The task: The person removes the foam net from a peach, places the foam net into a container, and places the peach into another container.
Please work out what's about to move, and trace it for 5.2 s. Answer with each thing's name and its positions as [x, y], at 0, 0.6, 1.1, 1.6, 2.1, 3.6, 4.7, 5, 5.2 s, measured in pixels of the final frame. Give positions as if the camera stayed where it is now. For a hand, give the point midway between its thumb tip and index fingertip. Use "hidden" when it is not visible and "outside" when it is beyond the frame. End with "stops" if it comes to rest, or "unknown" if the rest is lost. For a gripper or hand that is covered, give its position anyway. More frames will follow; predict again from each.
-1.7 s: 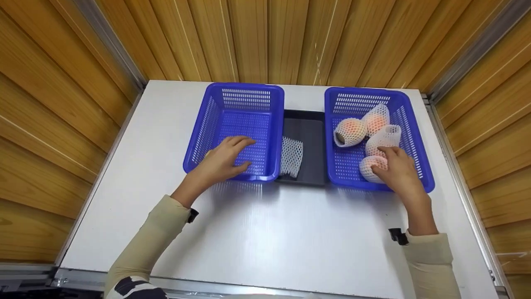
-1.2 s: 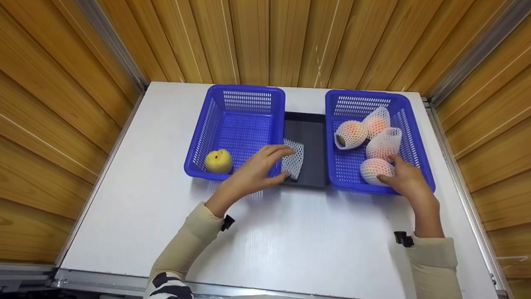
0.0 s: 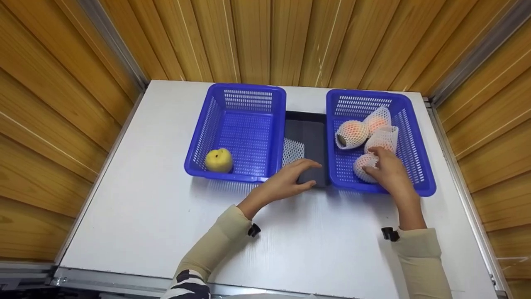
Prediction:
pale yellow-green peach: [368, 168] [361, 165] [360, 164] [356, 164] [356, 164] [354, 167] [365, 147] [362, 144] [359, 146]
white foam net: [366, 168] [360, 165] [359, 164] [355, 164] [355, 165] [354, 167] [364, 147] [362, 144] [358, 146]
left hand: [323, 177] [327, 173] [333, 170] stops
right hand: [372, 161] [363, 164] [363, 159] [352, 157] [347, 160] [355, 169] [364, 154] [361, 150] [357, 151]

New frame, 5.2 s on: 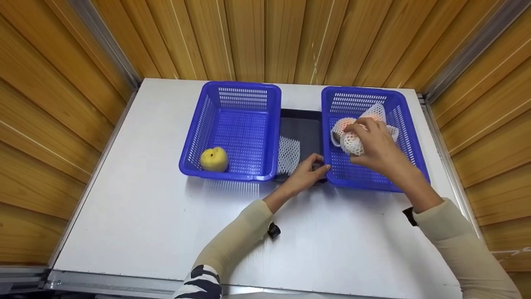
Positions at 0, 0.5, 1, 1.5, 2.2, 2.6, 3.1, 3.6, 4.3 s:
pale yellow-green peach: [354, 143] [342, 146] [324, 151] [313, 159] [301, 184] [301, 192] [300, 194] [300, 196] [300, 200]
white foam net: [353, 143] [341, 146] [323, 151] [312, 159] [300, 184] [300, 192] [299, 194] [299, 196] [299, 200]
left hand: [333, 167] [316, 160] [295, 161] [282, 179] [289, 205] [285, 206] [283, 206] stops
right hand: [353, 148] [340, 151] [323, 156] [311, 165] [299, 190] [299, 199] [300, 201] [300, 202] [297, 204]

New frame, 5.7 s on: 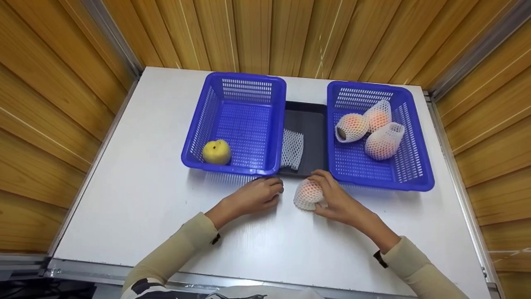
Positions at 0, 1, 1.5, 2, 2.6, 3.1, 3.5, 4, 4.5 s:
pale yellow-green peach: [309, 193] [301, 195] [300, 194] [306, 172] [310, 151] [305, 149] [300, 149] [297, 151] [277, 146]
white foam net: [308, 194] [299, 195] [299, 194] [303, 172] [310, 151] [307, 147] [304, 145] [303, 146] [305, 142]
left hand: [284, 197] [284, 197] [284, 197] [289, 196] [288, 158] [296, 153] [300, 153] [299, 156] [282, 147]
right hand: [316, 195] [298, 200] [300, 199] [303, 174] [313, 147] [309, 142] [304, 141] [304, 142] [326, 140]

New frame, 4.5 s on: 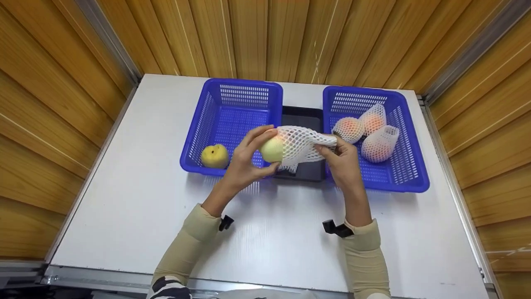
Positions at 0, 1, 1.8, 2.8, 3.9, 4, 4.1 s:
pale yellow-green peach: [275, 149] [240, 130] [225, 128] [222, 137] [216, 135] stops
white foam net: [302, 145] [301, 138] [300, 148] [295, 148] stops
left hand: [279, 150] [248, 135] [232, 130] [228, 135] [245, 140] [253, 140] [259, 141]
right hand: [323, 143] [311, 144] [300, 156] [291, 165] [376, 125] [379, 124] [380, 123]

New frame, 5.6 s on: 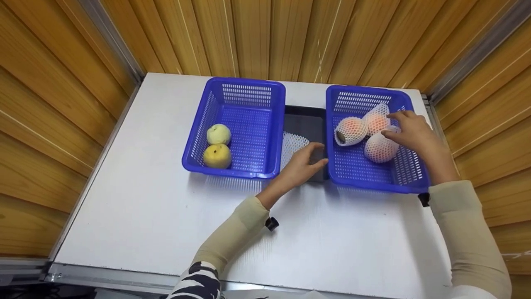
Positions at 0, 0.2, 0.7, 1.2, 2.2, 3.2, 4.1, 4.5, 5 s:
pink peach in white foam net: [382, 146] [382, 146] [380, 147] [378, 148] [376, 154] [370, 137] [358, 138] [349, 143] [332, 148]
left hand: [330, 156] [334, 156] [337, 159] [338, 159] [338, 160] [338, 160] [334, 158] [324, 150] [311, 144]
right hand: [389, 127] [386, 129] [382, 134] [377, 145] [371, 155] [371, 138] [361, 138] [350, 142] [334, 149]

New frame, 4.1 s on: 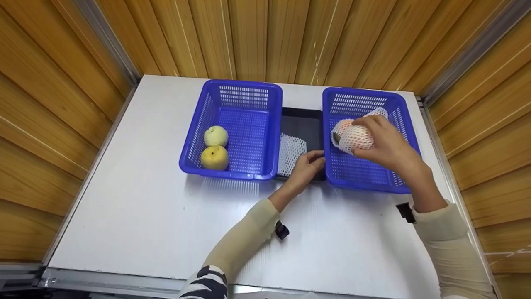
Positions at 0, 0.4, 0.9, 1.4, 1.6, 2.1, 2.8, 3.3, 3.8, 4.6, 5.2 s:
pink peach in white foam net: [355, 140] [346, 144] [330, 149] [312, 163] [309, 166] [298, 183] [288, 196] [288, 194] [290, 193] [286, 200] [300, 169]
left hand: [331, 159] [321, 151] [308, 146] [298, 152] [295, 157] [288, 175] [281, 187] [276, 189] [272, 199] [271, 199] [271, 180]
right hand: [358, 139] [347, 143] [331, 150] [312, 164] [308, 169] [297, 185] [288, 201] [287, 198] [286, 189] [283, 206] [300, 170]

